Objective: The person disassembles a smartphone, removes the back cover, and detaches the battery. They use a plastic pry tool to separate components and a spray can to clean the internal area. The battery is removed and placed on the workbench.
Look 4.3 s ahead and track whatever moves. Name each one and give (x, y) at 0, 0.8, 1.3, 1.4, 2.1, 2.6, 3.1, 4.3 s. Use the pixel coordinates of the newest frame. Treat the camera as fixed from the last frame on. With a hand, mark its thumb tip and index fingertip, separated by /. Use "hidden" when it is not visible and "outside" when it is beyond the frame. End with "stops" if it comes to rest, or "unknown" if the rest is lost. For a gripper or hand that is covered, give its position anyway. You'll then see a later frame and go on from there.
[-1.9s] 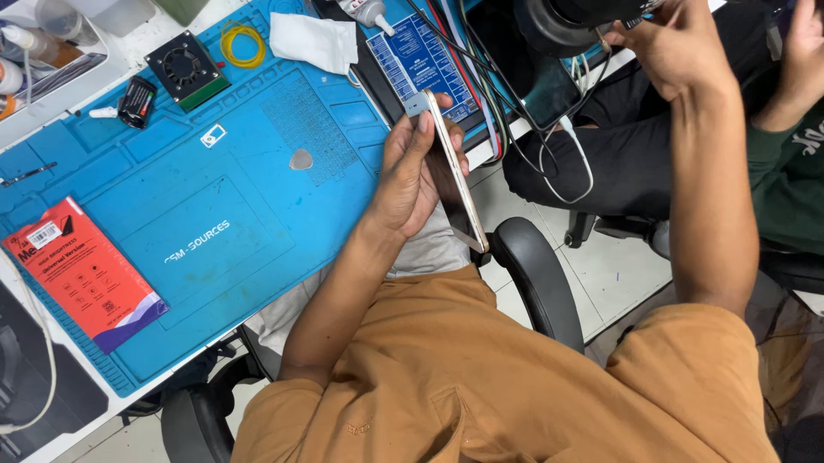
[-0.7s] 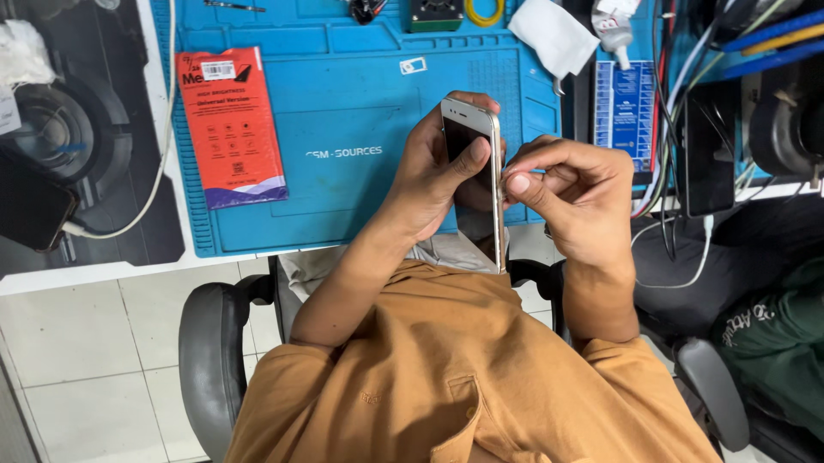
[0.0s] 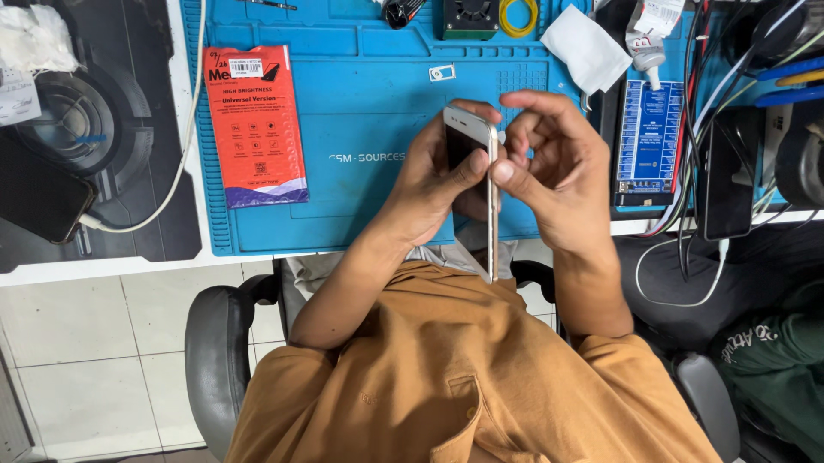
white smartphone: (474, 186) (401, 174) (389, 148) (389, 150) (387, 149) (398, 159) (402, 168) (440, 165)
gold phone back cover: (493, 193) (410, 174) (399, 133) (399, 135) (387, 146) (397, 156) (401, 165) (439, 163)
gray triangular pry pick: (499, 140) (499, 140) (514, 130) (502, 122) (437, 146) (449, 143) (450, 146) hidden
left hand: (484, 157)/(498, 117) (374, 122)/(392, 103) (395, 141)/(359, 118) (402, 142)/(365, 123) (429, 151)/(377, 139) (449, 154)/(396, 145) (453, 150)/(396, 159) (488, 162)/(433, 153)
right hand: (490, 168)/(508, 107) (498, 136)/(509, 105) (508, 131)/(519, 114) (499, 127)/(506, 113) (440, 154)/(454, 144) (444, 146)/(463, 152) (449, 144)/(467, 150) (479, 155)/(496, 162)

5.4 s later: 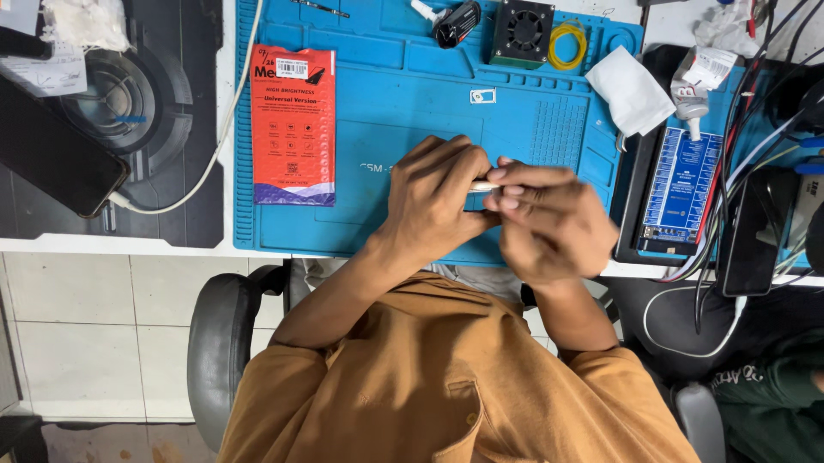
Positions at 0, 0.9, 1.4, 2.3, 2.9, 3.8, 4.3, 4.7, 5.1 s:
white smartphone: (479, 186) (493, 181) (494, 180) (503, 190) (498, 186) (473, 187) (500, 186) (484, 177) (486, 170)
gold phone back cover: (479, 184) (495, 180) (496, 180) (507, 190) (503, 183) (476, 185) (504, 175) (504, 170) (504, 165)
gray triangular pry pick: hidden hidden hidden hidden hidden hidden (605, 168) (566, 184) (553, 167)
left hand: (505, 186)/(480, 178) (515, 183)/(492, 173) (509, 172)/(491, 174) (470, 199)/(489, 152) (466, 202)/(487, 163) (477, 213)/(471, 175) (457, 202)/(487, 183) (459, 209)/(491, 144) (490, 256)/(495, 141)
right hand: (492, 181)/(510, 196) (506, 184)/(528, 197) (512, 180)/(522, 192) (545, 201)/(561, 197) (544, 196)/(552, 195) (484, 194)/(497, 191) (579, 159)/(584, 147) (546, 179)/(535, 171) (538, 206)/(529, 133)

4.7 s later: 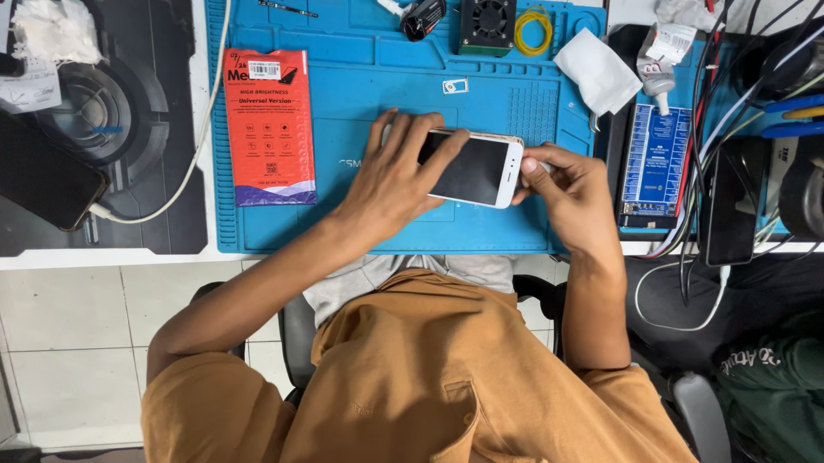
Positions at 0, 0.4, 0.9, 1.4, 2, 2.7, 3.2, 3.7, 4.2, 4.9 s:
white smartphone: (461, 166) (457, 155) (453, 162) (433, 155) (419, 166) (405, 171) (426, 197) (430, 198) (441, 203) (449, 192)
gold phone back cover: (475, 153) (471, 146) (511, 161) (577, 129) (535, 139) (478, 110) (410, 117) (438, 124) stops
gray triangular pry pick: (542, 167) (520, 146) hidden hidden hidden hidden hidden hidden hidden (532, 98)
left hand: (439, 200)/(463, 132) (467, 238)/(465, 126) (441, 224)/(478, 138) (359, 189)/(480, 152) (404, 194)/(415, 107) (388, 210)/(357, 124) (404, 238)/(383, 163) (405, 237)/(386, 159) (418, 239)/(394, 168) (404, 237)/(394, 164)
right hand: (522, 164)/(511, 157) (507, 183)/(496, 116) (520, 175)/(493, 113) (654, 94)/(532, 92) (584, 99)/(521, 99) (485, 66)/(487, 82) (412, 84)/(387, 67) (511, 52)/(503, 38) (539, 81)/(525, 76) (493, 227)/(522, 121)

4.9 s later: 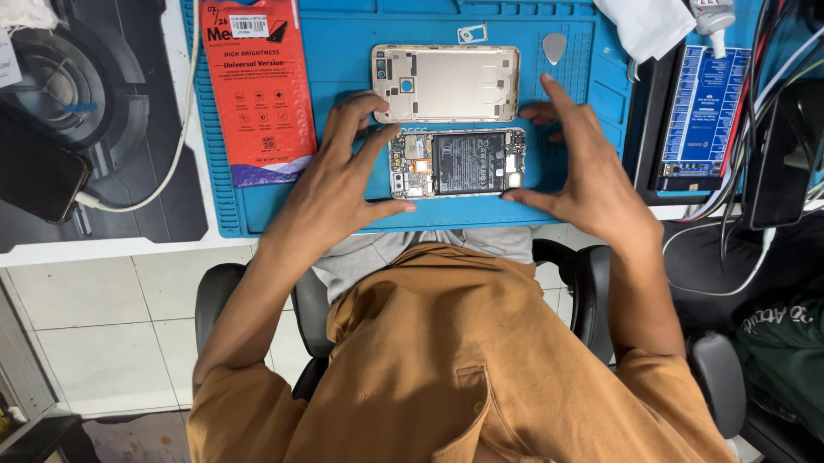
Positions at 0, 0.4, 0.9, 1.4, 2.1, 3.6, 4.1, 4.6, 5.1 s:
white smartphone: (457, 163) (457, 164) (459, 161) (455, 160) (452, 159) (439, 178) (448, 174) (453, 155) (461, 158)
left hand: (408, 215)/(394, 134) (405, 210)/(398, 136) (409, 214)/(403, 127) (419, 202)/(422, 149) (417, 208)/(416, 165) (409, 202)/(397, 152) (409, 203)/(402, 153) (422, 197)/(421, 173) (424, 199)/(425, 136)
right hand: (507, 202)/(545, 78) (506, 199)/(556, 90) (504, 195)/(556, 96) (498, 198)/(550, 100) (488, 187)/(501, 161) (441, 162)/(433, 162) (443, 170)/(434, 160) (571, 54)/(567, 27) (573, 50)/(587, 41)

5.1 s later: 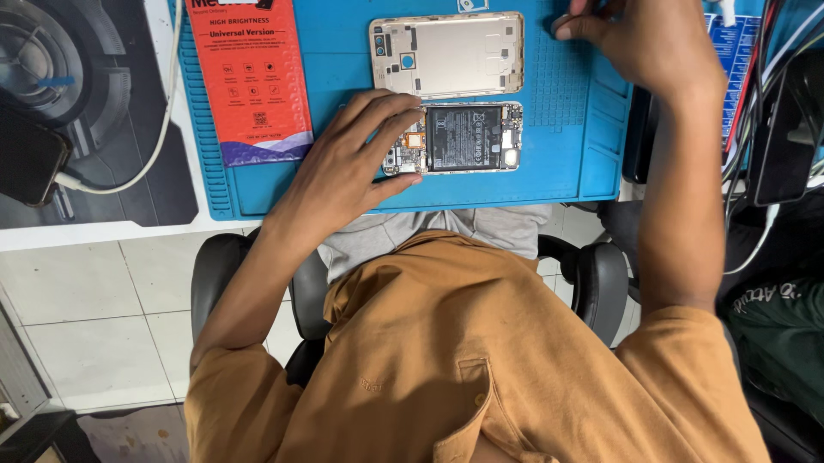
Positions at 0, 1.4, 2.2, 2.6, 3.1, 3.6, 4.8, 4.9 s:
gray triangular pry pick: (561, 24) (498, 131) hidden hidden hidden hidden hidden hidden
left hand: (416, 182)/(416, 116) (424, 182)/(420, 119) (465, 190)/(471, 111) (465, 182)/(471, 105) (467, 184)/(472, 110) (467, 187)/(468, 108) (458, 181)/(461, 104) (458, 179)/(461, 105)
right hand: (568, 25)/(582, 15) (512, 139)/(497, 123) (521, 135)/(499, 124) (520, 138)/(496, 131) (516, 143)/(496, 125) (487, 150)/(506, 123) (493, 141)/(501, 132) (494, 142)/(502, 133)

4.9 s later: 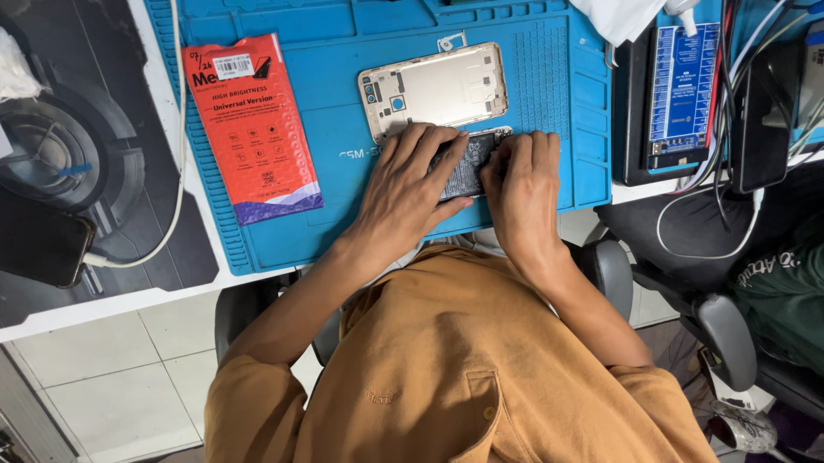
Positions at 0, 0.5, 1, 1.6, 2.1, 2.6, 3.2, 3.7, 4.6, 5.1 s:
left hand: (467, 205)/(463, 137) (468, 205)/(465, 138) (466, 207)/(460, 139) (464, 209)/(459, 141) (465, 209)/(458, 140) (465, 208)/(459, 146) (466, 205)/(461, 143) (473, 211)/(466, 141) (377, 131)/(376, 112) (353, 142)/(353, 116)
right hand: (496, 164)/(503, 156) (484, 168)/(508, 149) (495, 161)/(499, 154) (497, 165)/(498, 153) (493, 160)/(505, 158) (488, 166)/(500, 154) (530, 139)/(530, 133) (544, 143)/(540, 135) (519, 179)/(502, 171) (526, 176)/(502, 171)

